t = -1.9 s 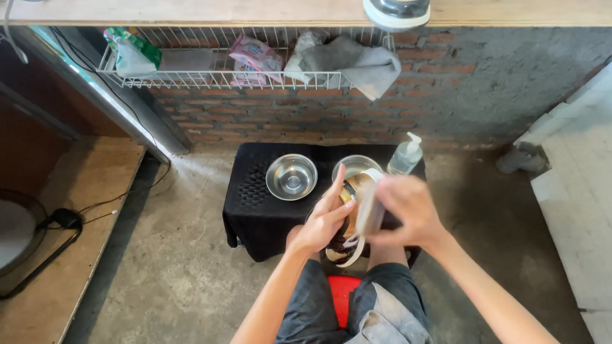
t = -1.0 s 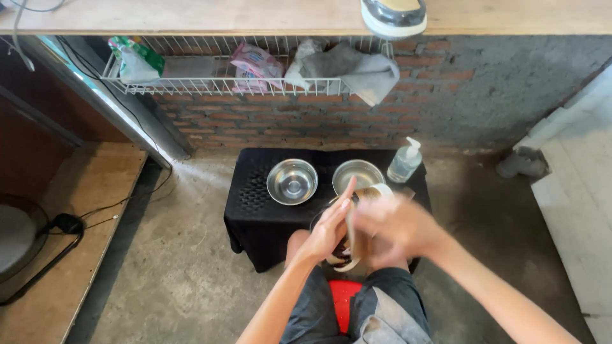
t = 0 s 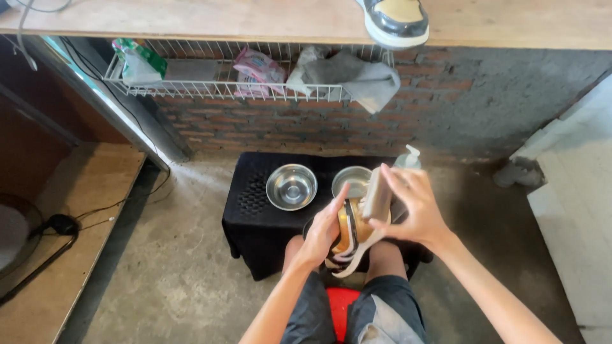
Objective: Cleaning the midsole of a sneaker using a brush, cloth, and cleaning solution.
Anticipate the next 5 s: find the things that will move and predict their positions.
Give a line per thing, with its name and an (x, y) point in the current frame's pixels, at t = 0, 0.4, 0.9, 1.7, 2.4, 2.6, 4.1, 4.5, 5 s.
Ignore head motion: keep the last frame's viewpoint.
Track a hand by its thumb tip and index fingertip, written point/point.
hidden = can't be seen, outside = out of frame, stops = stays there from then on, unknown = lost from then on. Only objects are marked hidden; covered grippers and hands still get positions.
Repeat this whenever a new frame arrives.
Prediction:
black, white and gold sneaker: (350, 232) (350, 226) (358, 212) (351, 210) (354, 210) (351, 222) (361, 242) (364, 235) (365, 232)
wooden shoe brush: (377, 198) (380, 209) (358, 250) (364, 225) (358, 244) (379, 206) (359, 205) (362, 192) (360, 194)
left hand: (336, 206)/(346, 184) (343, 195)/(343, 174) (343, 190)/(342, 167) (343, 195)/(337, 167) (347, 198)/(343, 169) (349, 200)/(346, 171) (329, 210)/(352, 182) (318, 213)/(351, 182) (331, 218)/(343, 178)
right hand: (367, 226)/(382, 168) (367, 241)/(388, 185) (368, 273)/(345, 237) (368, 252)/(356, 210) (370, 262)/(350, 240) (366, 245)/(387, 181) (356, 230)/(355, 175) (358, 209)/(359, 172) (355, 190)/(355, 200)

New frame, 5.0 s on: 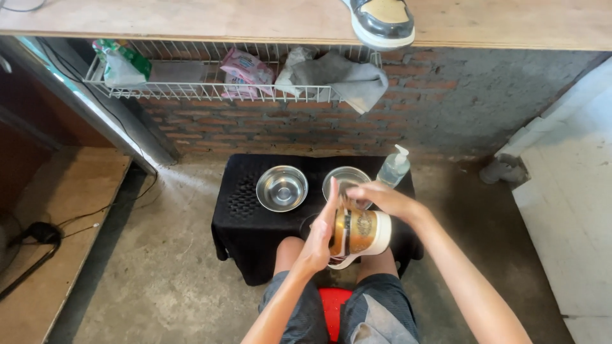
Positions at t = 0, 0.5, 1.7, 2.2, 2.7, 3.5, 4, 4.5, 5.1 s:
black, white and gold sneaker: (356, 234) (344, 230) (344, 215) (342, 211) (342, 212) (348, 218) (348, 233) (343, 242) (345, 209)
wooden shoe brush: (350, 195) (364, 193) (341, 255) (336, 252) (350, 231) (387, 188) (386, 217) (362, 276) (339, 290)
left hand: (322, 221)/(334, 180) (336, 210)/(338, 183) (321, 180)/(324, 163) (321, 182)/(323, 168) (316, 176)/(317, 160) (336, 201)/(326, 179) (333, 202)/(325, 193) (331, 222)/(334, 209) (330, 237)/(322, 202)
right hand: (345, 191)/(345, 201) (357, 225)/(366, 165) (349, 277)/(333, 246) (349, 270)/(330, 247) (358, 248)/(346, 223) (377, 216)/(408, 162) (381, 232)/(412, 194) (355, 308)/(385, 252) (341, 314)/(336, 275)

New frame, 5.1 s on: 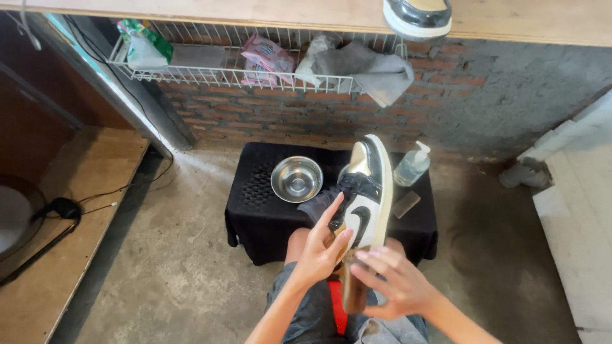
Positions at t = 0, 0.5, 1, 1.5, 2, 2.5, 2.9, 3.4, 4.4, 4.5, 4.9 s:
black, white and gold sneaker: (365, 203) (366, 204) (363, 215) (362, 217) (328, 203) (298, 188) (304, 192) (322, 194) (357, 217) stops
wooden shoe brush: (355, 284) (355, 289) (366, 221) (354, 229) (397, 204) (326, 197) hidden hidden (333, 192) stops
light grey cloth: (390, 333) (390, 333) (390, 333) (390, 333) (390, 333) (390, 333) (390, 333) (401, 319) (407, 238) (408, 243) (403, 237)
left hand: (349, 230)/(342, 194) (350, 233)/(344, 199) (336, 226)/(346, 205) (327, 225)/(343, 207) (317, 218)/(312, 194) (284, 203)/(276, 181) (293, 205)/(287, 184) (313, 208)/(308, 185) (352, 234)/(347, 206) stops
right hand: (355, 307)/(353, 268) (358, 310)/(352, 276) (352, 248)/(377, 193) (348, 258)/(353, 205) (385, 217)/(409, 189) (320, 213)/(329, 180) (330, 220)/(331, 194) (373, 342)/(362, 326) (374, 238)/(364, 204) (368, 239)/(365, 212) (372, 219)/(361, 191)

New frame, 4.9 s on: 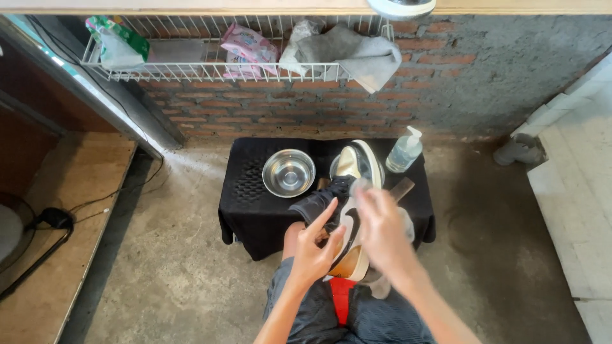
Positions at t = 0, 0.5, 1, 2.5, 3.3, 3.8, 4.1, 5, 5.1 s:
black, white and gold sneaker: (348, 208) (332, 192) (328, 182) (320, 175) (345, 221) (355, 215) (374, 194) (378, 213) (376, 213)
light grey cloth: (397, 229) (336, 281) (318, 265) (330, 270) (385, 211) (393, 197) (426, 198) (422, 231) (405, 223)
left hand: (341, 228)/(336, 199) (320, 203)/(310, 179) (314, 199)/(307, 178) (325, 208)/(306, 178) (355, 252)/(366, 235) (351, 259)/(382, 251) (334, 252)/(295, 193) (355, 218)/(346, 189) (369, 223)/(352, 189)
right hand: (365, 212)/(352, 184) (345, 264)/(333, 253) (322, 251)/(334, 218) (349, 229)/(350, 204) (368, 170)/(358, 157) (386, 185)/(408, 144) (428, 184)/(469, 162) (419, 226)/(438, 209) (388, 229)/(402, 201)

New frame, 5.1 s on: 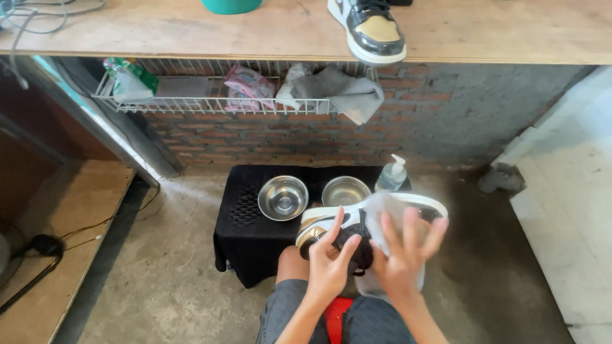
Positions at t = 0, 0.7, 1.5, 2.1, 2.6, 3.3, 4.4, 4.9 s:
black, white and gold sneaker: (361, 227) (340, 232) (329, 241) (349, 230) (345, 220) (343, 222) (343, 231) (348, 260)
light grey cloth: (386, 234) (386, 254) (368, 258) (396, 260) (400, 257) (399, 255) (414, 281) (347, 306)
left hand: (355, 237)/(340, 207) (345, 246)/(336, 217) (339, 254)/(337, 224) (326, 240)/(318, 209) (325, 230)/(318, 206) (322, 232)/(316, 206) (288, 217)/(311, 204) (313, 251)/(321, 224)
right hand: (373, 242)/(384, 217) (398, 224)/(413, 199) (376, 230)/(376, 211) (426, 240)/(435, 219) (353, 275)/(351, 252) (355, 274)/(346, 250) (385, 248)/(383, 241) (390, 263)/(358, 246)

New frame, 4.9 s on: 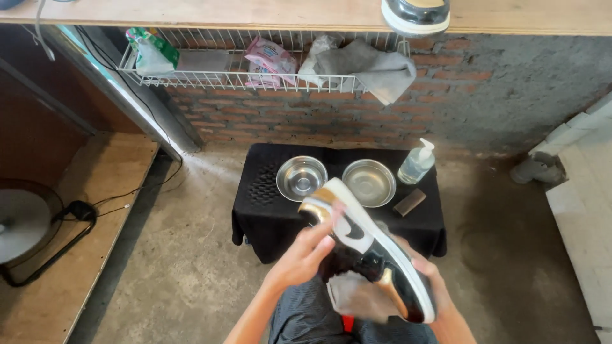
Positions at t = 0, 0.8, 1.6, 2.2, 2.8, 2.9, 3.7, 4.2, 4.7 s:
black, white and gold sneaker: (368, 250) (336, 239) (349, 233) (347, 232) (343, 233) (343, 237) (341, 249) (339, 233) (347, 237)
light grey cloth: (363, 296) (389, 253) (378, 266) (370, 274) (359, 236) (365, 227) (364, 240) (365, 259) (377, 275)
left hand: (331, 239)/(341, 211) (312, 195)/(324, 178) (333, 201)/(332, 178) (330, 203)/(325, 179) (319, 205)/(316, 184) (328, 212)/(328, 188) (326, 234)/(336, 200) (307, 227)/(326, 185) (318, 234)/(340, 197)
right hand: (413, 257)/(378, 236) (403, 250)/(411, 223) (404, 227)/(401, 207) (383, 229)/(376, 213) (345, 253)/(347, 222) (352, 226)/(361, 193) (347, 217)/(347, 184) (354, 251)/(363, 229) (380, 214)/(377, 209)

